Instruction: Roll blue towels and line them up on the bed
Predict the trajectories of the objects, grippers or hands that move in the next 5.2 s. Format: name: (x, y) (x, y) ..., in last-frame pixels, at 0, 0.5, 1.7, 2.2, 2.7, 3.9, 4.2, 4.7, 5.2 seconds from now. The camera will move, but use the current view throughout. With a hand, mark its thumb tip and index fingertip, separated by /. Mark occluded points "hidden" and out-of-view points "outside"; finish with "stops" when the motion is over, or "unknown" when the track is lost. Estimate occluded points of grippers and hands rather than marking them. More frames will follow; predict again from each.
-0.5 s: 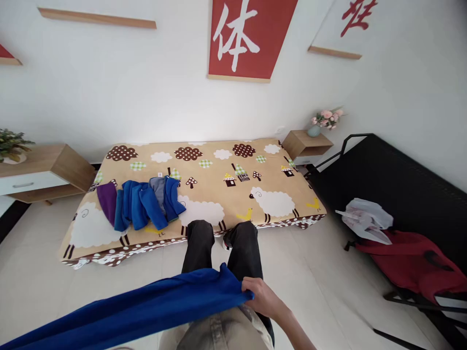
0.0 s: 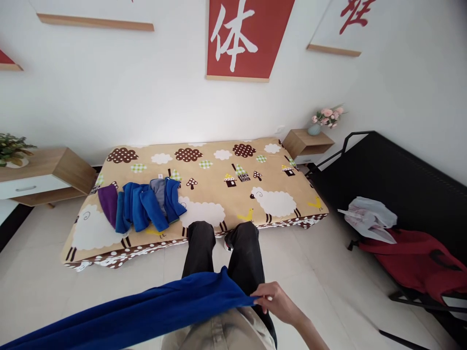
long blue towel: (142, 311) (190, 230) (239, 202) (237, 178) (233, 204) (229, 214) stops
right hand: (252, 297)/(249, 301) (298, 206)/(293, 203) (300, 173)/(299, 173) (289, 178)/(289, 177) (280, 204)/(279, 203) (232, 206)/(231, 199) (267, 202)/(269, 197) (270, 203)/(272, 197) (271, 203)/(273, 198)

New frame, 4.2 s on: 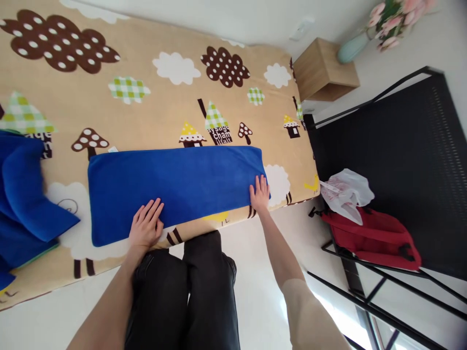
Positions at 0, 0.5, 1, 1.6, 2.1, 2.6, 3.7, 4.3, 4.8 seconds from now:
left hand: (159, 220)/(165, 202) (158, 220)/(165, 202) (190, 213)/(199, 204) (142, 212)/(146, 196) (119, 215)/(118, 195) (209, 194)/(214, 182) (153, 206)/(155, 187) stops
right hand: (250, 187)/(254, 176) (255, 188)/(259, 177) (256, 188)/(260, 178) (255, 189)/(259, 179) (256, 191)/(260, 179) (257, 189)/(261, 178) (256, 189)/(259, 178) (179, 184)/(172, 169) (243, 156)/(244, 144)

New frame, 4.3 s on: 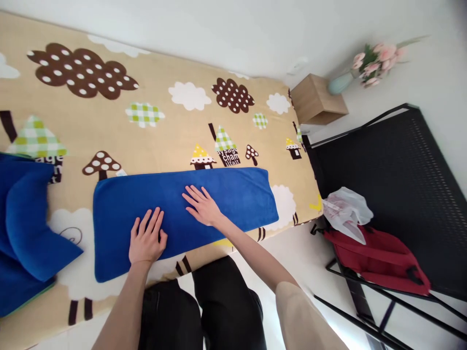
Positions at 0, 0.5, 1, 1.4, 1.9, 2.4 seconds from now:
left hand: (163, 231)/(165, 210) (165, 230)/(167, 209) (164, 232)/(165, 210) (164, 232)/(166, 210) (164, 233)/(166, 211) outside/(92, 332)
right hand: (191, 207)/(184, 191) (252, 176)/(252, 165) (260, 169)/(265, 161) (263, 203)/(265, 192) (277, 218)/(285, 211) unknown

